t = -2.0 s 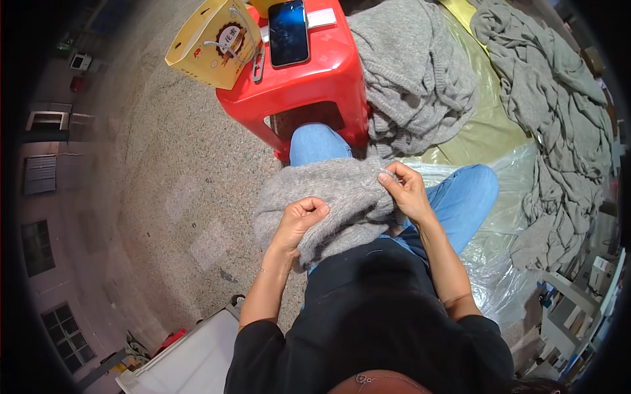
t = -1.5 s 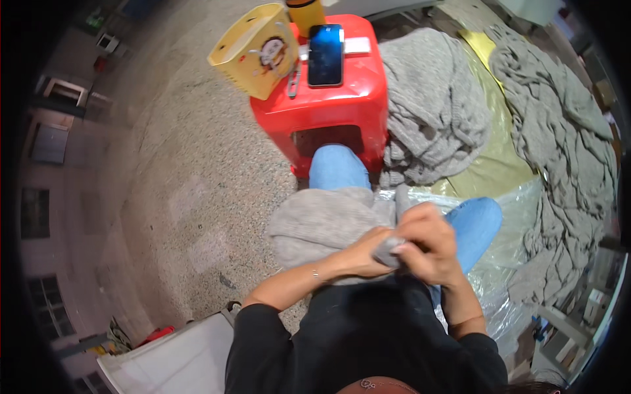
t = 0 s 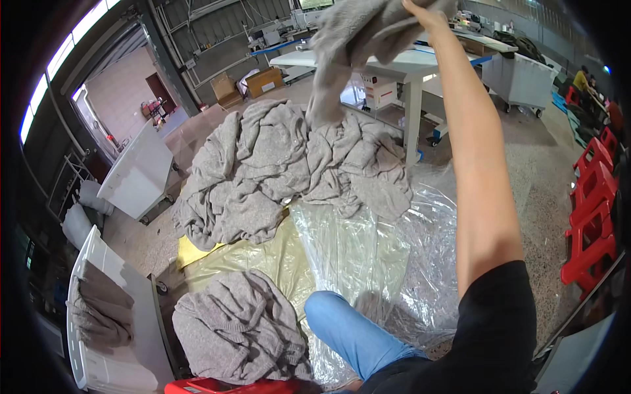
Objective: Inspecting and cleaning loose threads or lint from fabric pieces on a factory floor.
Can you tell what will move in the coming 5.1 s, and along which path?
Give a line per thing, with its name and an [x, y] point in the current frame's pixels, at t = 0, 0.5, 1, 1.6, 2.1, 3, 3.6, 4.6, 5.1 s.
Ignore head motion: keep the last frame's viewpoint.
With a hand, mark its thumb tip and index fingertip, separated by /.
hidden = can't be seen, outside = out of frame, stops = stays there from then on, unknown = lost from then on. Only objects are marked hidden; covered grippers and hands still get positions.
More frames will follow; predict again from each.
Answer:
gray knit garment: [360, 34] [312, 121] stops
gray knit garment: [242, 315] [242, 315] [241, 318] [228, 325] [265, 374] outside outside outside outside
left hand: outside outside outside [260, 375]/[245, 368] outside outside outside unknown
right hand: [393, 8]/[408, 12] [350, 301]/[348, 297] [283, 311]/[279, 305] [268, 360]/[262, 357] [292, 342]/[281, 343] outside outside [330, 384]/[315, 382] [331, 360]/[322, 361]

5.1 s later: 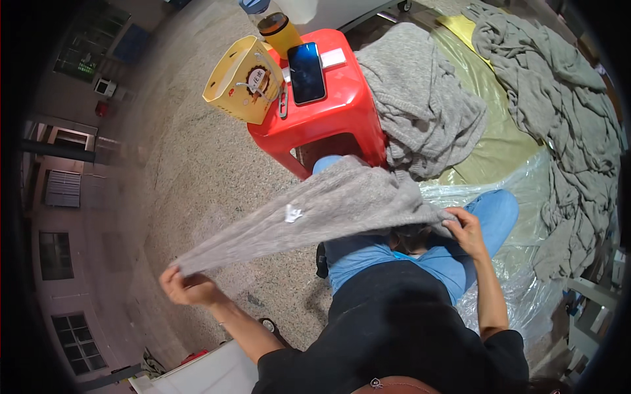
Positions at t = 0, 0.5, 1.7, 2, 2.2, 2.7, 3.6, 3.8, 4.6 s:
gray knit garment: [335, 205] [357, 264] [355, 218] [359, 215] [359, 214] [359, 214] [362, 214] [362, 213] [357, 213]
left hand: [169, 278]/[169, 270] [82, 320]/[75, 299] [371, 221]/[373, 214] [371, 223]/[373, 215] [369, 222]/[370, 213] [369, 215]/[370, 212] [376, 228]/[375, 222] [373, 225]/[371, 218] [378, 227]/[377, 226]
right hand: [447, 224]/[445, 214] [535, 284]/[535, 263] [386, 245]/[379, 236] [388, 236]/[381, 228] [387, 238]/[380, 225] [393, 233]/[388, 220] [392, 232]/[391, 226] [385, 236]/[392, 233] [397, 209]/[399, 200]

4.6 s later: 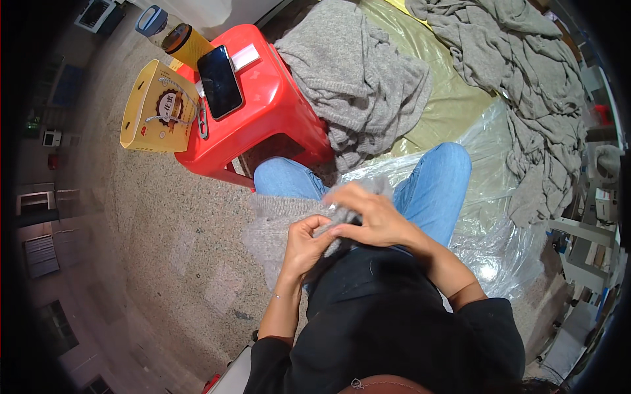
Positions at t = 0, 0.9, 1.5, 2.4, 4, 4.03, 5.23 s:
gray knit garment: [308, 219] [308, 219] [311, 223] [322, 222] [310, 221] [310, 221] [317, 223]
left hand: [334, 227]/[333, 225] [330, 230]/[327, 219] [317, 221]/[315, 216] [299, 223]/[303, 219] [326, 240]/[328, 227] [328, 239]/[331, 224] [301, 255]/[313, 239]
right hand: [349, 206]/[350, 195] [334, 212]/[337, 210] [333, 227]/[339, 224] [395, 202]/[393, 195] [347, 231]/[350, 229] [350, 227]/[349, 221] [371, 214]/[362, 209]

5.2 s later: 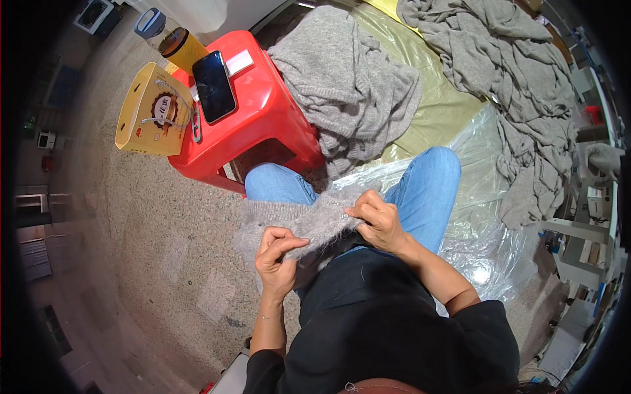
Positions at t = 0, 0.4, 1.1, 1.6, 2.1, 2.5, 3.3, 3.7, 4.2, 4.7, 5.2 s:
left hand: [293, 259]/[304, 242] [297, 241]/[297, 238] [340, 240]/[339, 220] [336, 228]/[332, 214] [333, 230]/[335, 221] [332, 228]/[329, 220] [303, 224]/[301, 214] [274, 231]/[277, 221] [301, 224]/[305, 217] [323, 226]/[323, 221] [325, 235]/[323, 231]
right hand: [362, 217]/[353, 213] [373, 205]/[369, 194] [339, 210]/[343, 216] [339, 220]/[344, 224] [337, 209]/[345, 220] [336, 220]/[337, 220] [347, 226]/[344, 218] [382, 197]/[379, 189] [376, 227]/[373, 223] [346, 234]/[339, 229] [344, 235]/[337, 227]

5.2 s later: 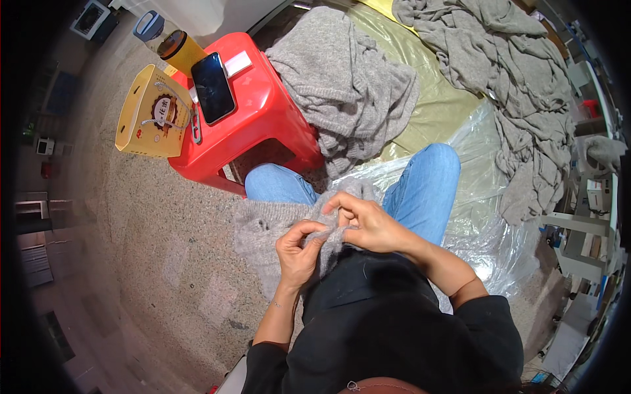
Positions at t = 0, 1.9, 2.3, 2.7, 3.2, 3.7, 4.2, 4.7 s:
left hand: [327, 233]/[325, 229] [325, 228]/[321, 222] [308, 223]/[305, 216] [281, 228]/[281, 218] [297, 222]/[300, 220] [321, 229]/[317, 223] [321, 239]/[319, 234] [318, 227]/[316, 211]
right hand: [347, 232]/[339, 225] [328, 217]/[334, 216] [320, 241]/[328, 236] [374, 207]/[367, 200] [387, 207]/[380, 198] [343, 232]/[333, 225] [343, 240]/[339, 234] [340, 227]/[338, 222]

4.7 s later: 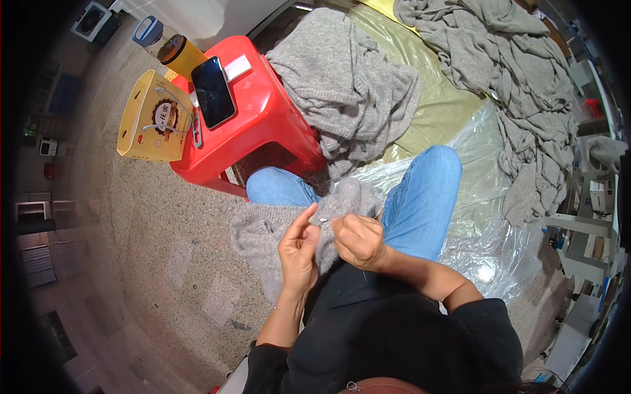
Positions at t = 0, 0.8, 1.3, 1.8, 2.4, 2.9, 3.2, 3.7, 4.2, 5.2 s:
gray knit garment: [306, 225] [310, 229] outside hidden hidden hidden hidden hidden hidden hidden
gray knit garment: [329, 69] [329, 69] [329, 69] [329, 69] [339, 68] [329, 231] [273, 244] [275, 248] [340, 210] [306, 227]
left hand: [318, 230]/[317, 214] [357, 244]/[363, 240] [297, 209]/[296, 205] [323, 218]/[323, 215] [339, 107]/[313, 84] [220, 302]/[210, 286] [154, 288]/[149, 283] [150, 327]/[145, 318] [309, 236]/[300, 226] [313, 240]/[311, 230]
right hand: [341, 230]/[338, 225] [355, 263]/[346, 260] unknown

